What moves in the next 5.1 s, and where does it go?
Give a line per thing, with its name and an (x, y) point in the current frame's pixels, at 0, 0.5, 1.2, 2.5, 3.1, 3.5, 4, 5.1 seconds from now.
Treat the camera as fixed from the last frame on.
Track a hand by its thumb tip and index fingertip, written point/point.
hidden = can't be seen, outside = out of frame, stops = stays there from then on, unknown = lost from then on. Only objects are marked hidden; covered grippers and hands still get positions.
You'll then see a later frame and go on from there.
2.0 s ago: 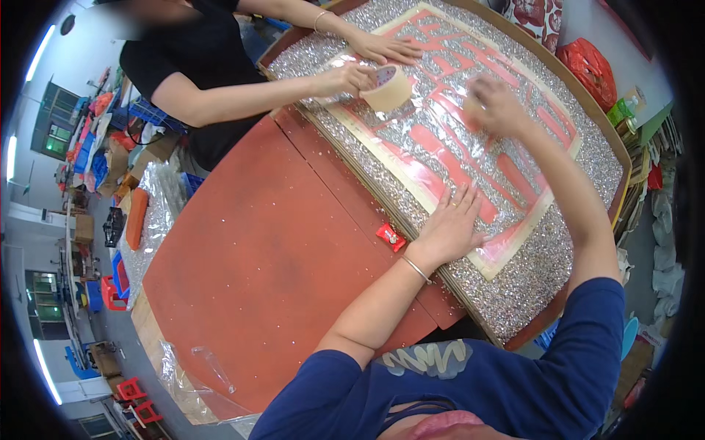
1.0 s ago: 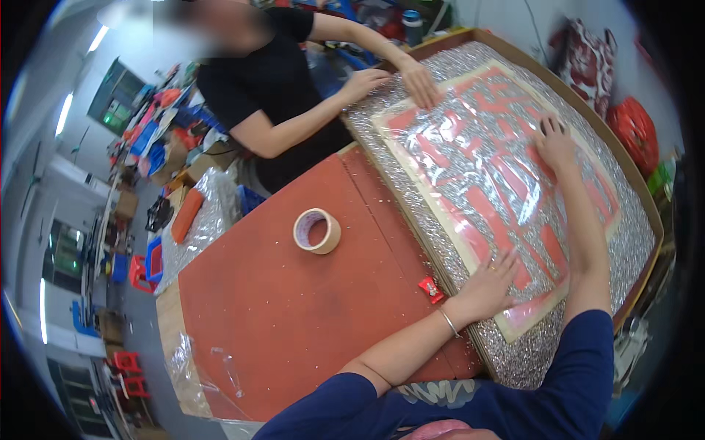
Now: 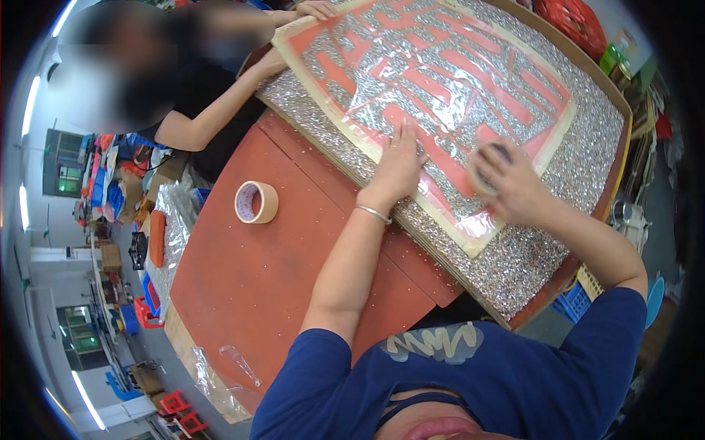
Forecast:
beige tape roll: (489, 169) (531, 80) (469, 146) (513, 110) (578, 75) (605, 120) stops
left hand: (425, 157)/(409, 119) (433, 164)/(406, 120) (437, 169)/(408, 119) (433, 172)/(402, 121) (457, 150)/(427, 110) (493, 150)/(463, 111) (491, 147)/(451, 113) (510, 127)/(506, 117)
right hand: (493, 183)/(483, 155) (519, 84)/(518, 60) (480, 149)/(474, 112) (504, 122)/(496, 96) (563, 79)/(574, 59) (516, 93)/(524, 70) (499, 109)/(501, 83) (549, 83)/(560, 72)

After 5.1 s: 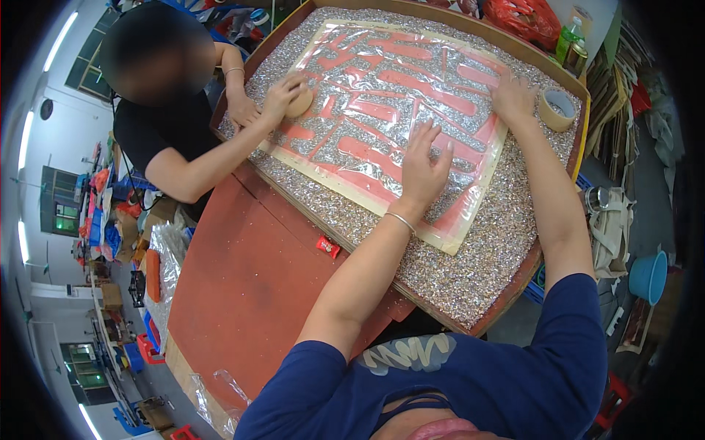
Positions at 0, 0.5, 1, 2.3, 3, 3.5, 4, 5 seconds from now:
orange stencil sheet with cream border: (394, 112) (399, 112) (392, 110) (386, 109) (420, 54) (426, 9) (372, 7) (281, 263)
clear film with rhinestone shapes: (394, 112) (399, 112) (392, 110) (385, 110) (418, 56) (424, 11) (367, 10) (260, 297)
left hand: (444, 142)/(443, 132) (457, 165)/(435, 136) (460, 167)/(439, 137) (426, 173)/(405, 150) (396, 153)/(366, 130) (379, 10)/(337, 23) (340, 10)/(404, 10) (251, 382)/(260, 367)
right hand: (493, 86)/(504, 72) (503, 80)/(514, 79) (482, 76)/(481, 58) (487, 60)/(475, 42) outside unknown

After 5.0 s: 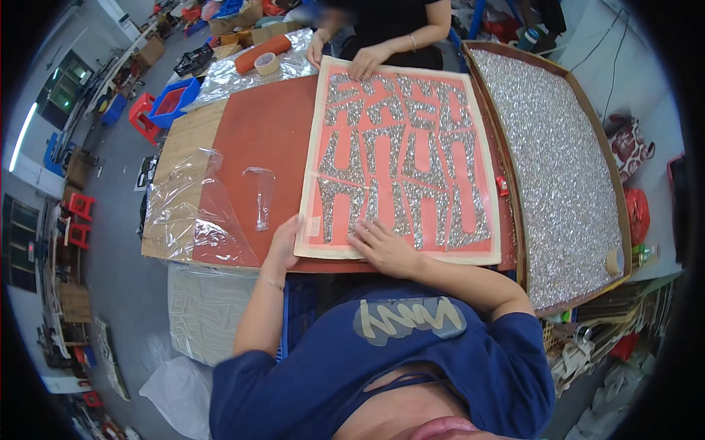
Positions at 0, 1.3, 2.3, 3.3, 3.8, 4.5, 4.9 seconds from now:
orange stencil sheet with cream border: (399, 159) (400, 169) (403, 177) (400, 171) (401, 176) stops
clear film with rhinestone shapes: (399, 159) (396, 174) (397, 187) stops
long orange cut-out strip: (383, 170) (384, 187) (384, 187) (384, 187) (384, 187) (383, 190) (393, 189)
left hand: (296, 210)/(314, 206) (317, 240)/(312, 247) (358, 264)/(348, 232) (374, 246)/(374, 236) (371, 253)/(372, 239) (376, 251)/(372, 239) (377, 243)/(374, 230)
right hand: (366, 254)/(351, 237) (338, 220)/(339, 222) (394, 225)/(392, 223) (392, 225)/(392, 224) (388, 232)/(391, 228) (391, 229)/(393, 227) (404, 189)/(405, 184)

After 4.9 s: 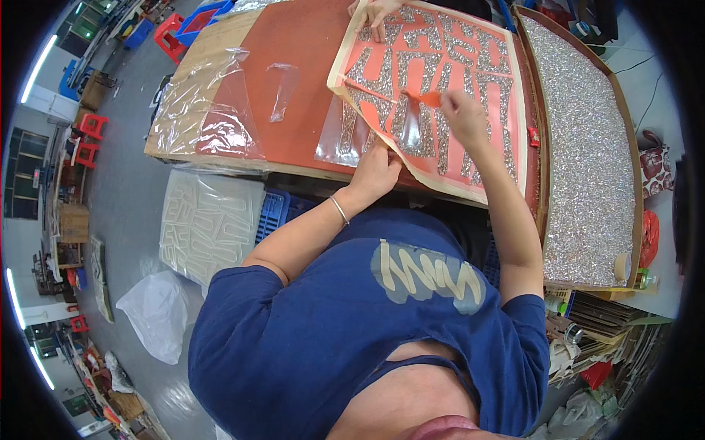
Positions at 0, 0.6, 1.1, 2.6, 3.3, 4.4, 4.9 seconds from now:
orange stencil sheet with cream border: (435, 93) (436, 91) (458, 99) (434, 88) (434, 74) (472, 38) (428, 40)
long orange cut-out strip: (425, 98) hidden hidden (538, 92) stops
long orange cut-out strip: (495, 124) (495, 124) (493, 121) (530, 100) stops
left hand: (397, 154)/(396, 140) (396, 154)/(399, 142) (406, 164)/(408, 140) (388, 161)/(389, 138) (383, 160)/(385, 136) (462, 212)/(460, 176) (443, 117)/(431, 101)
right hand: (436, 104)/(437, 101) (416, 134)/(408, 122) (507, 170)/(501, 156) (401, 174)/(405, 151) (469, 118)/(471, 115) (590, 40)/(594, 41) (563, 114)/(558, 114)

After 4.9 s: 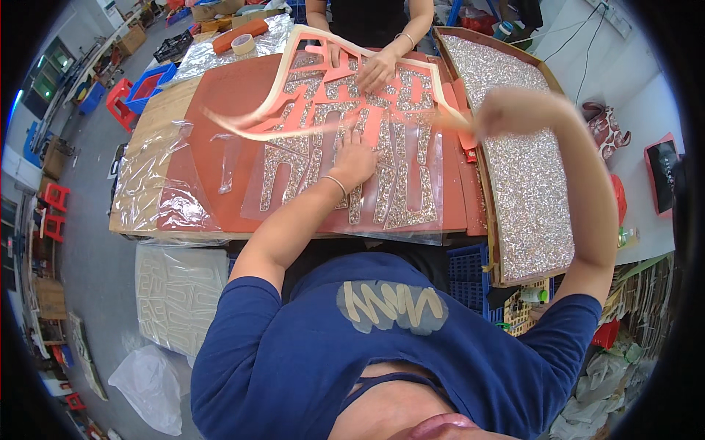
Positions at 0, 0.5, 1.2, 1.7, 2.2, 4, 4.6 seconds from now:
orange stencil sheet with cream border: (347, 93) (350, 141) (351, 136) (355, 128) (359, 112) (334, 156) (335, 143)
left hand: (378, 158)/(365, 145) (369, 165)/(357, 142) (371, 158)/(366, 147) (396, 155)/(392, 135) (425, 152)/(418, 132) (401, 176)/(406, 138) (404, 173)/(404, 136)
right hand: (485, 129)/(482, 129) (374, 145)/(376, 147) (397, 88)/(397, 87) (448, 203)/(443, 177) (473, 123)/(471, 129) (411, 120)/(416, 114) (416, 119)/(415, 115)

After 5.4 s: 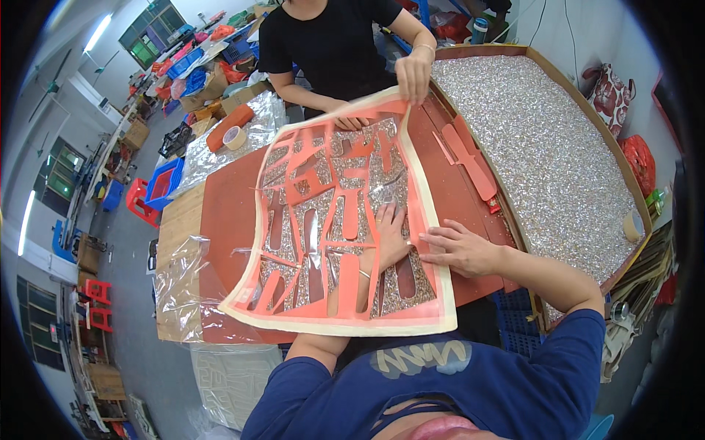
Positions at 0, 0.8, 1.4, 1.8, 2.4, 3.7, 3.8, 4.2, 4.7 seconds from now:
orange stencil sheet with cream border: (336, 214) (338, 98) (534, 100) (531, 185) stops
clear film with rhinestone shapes: (331, 214) (331, 214) (331, 214) (331, 214) (331, 214) (331, 214) (331, 214) (331, 214) (330, 246)
left hand: (412, 239)/(403, 205) (412, 201)/(403, 195) (406, 205)/(387, 186) (404, 189)/(383, 174) (371, 308)/(351, 281) (393, 325)/(363, 291) (392, 324)/(361, 290) (394, 326)/(361, 294) (298, 310)/(291, 301)
right hand: (452, 256)/(422, 252) outside unknown

